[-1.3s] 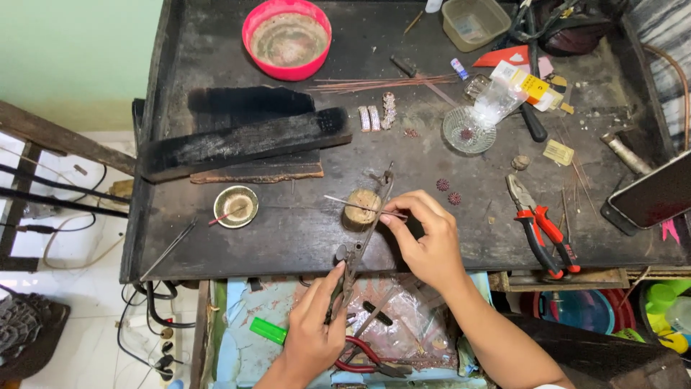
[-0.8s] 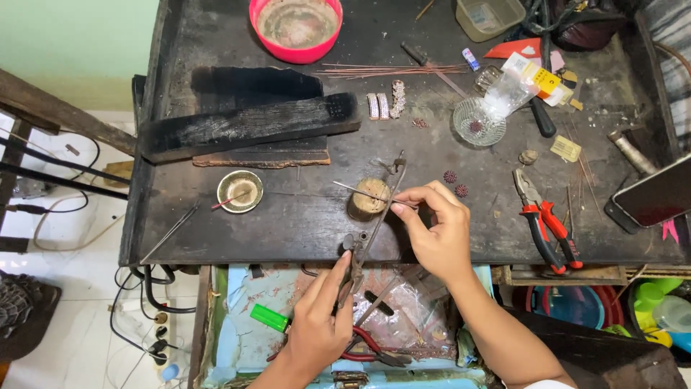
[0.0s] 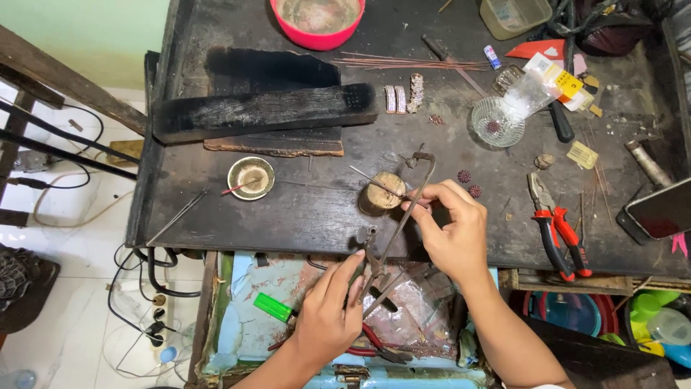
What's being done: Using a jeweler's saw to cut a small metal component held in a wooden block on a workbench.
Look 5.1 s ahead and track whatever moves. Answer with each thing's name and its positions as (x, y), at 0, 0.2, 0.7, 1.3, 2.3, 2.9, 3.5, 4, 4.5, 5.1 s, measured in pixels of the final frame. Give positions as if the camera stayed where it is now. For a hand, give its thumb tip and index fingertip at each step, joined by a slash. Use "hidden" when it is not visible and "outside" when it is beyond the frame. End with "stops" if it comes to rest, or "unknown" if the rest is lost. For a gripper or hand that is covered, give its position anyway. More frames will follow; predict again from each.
jeweler's saw: (395, 232) (397, 229) (398, 227) (400, 227) (414, 224) (417, 213) (412, 213) (390, 222) (387, 228) (383, 230)
left hand: (356, 283)/(361, 257) (361, 280)/(365, 252) (362, 278)/(367, 251) (362, 277)/(367, 250) (370, 280)/(374, 253) (378, 263)/(381, 237) (378, 264)/(381, 236) (367, 291)/(370, 258) (371, 291)/(369, 257) (366, 297)/(367, 266)

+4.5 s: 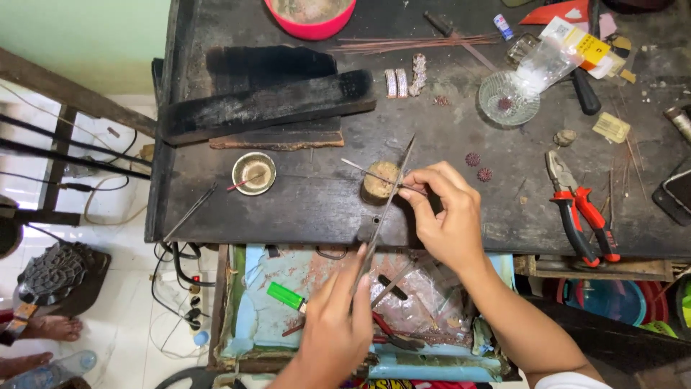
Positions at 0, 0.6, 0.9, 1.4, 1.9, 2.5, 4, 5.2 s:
jeweler's saw: (384, 213) (379, 215) (382, 210) (388, 204) (389, 201) (401, 179) (382, 213) (397, 180)
left hand: (369, 277)/(366, 243) (362, 282)/(365, 251) (366, 278)/(363, 239) (370, 273)/(367, 236) (372, 273)/(366, 235) (376, 261)/(368, 230) (364, 289)/(357, 247) (376, 263)/(370, 226)

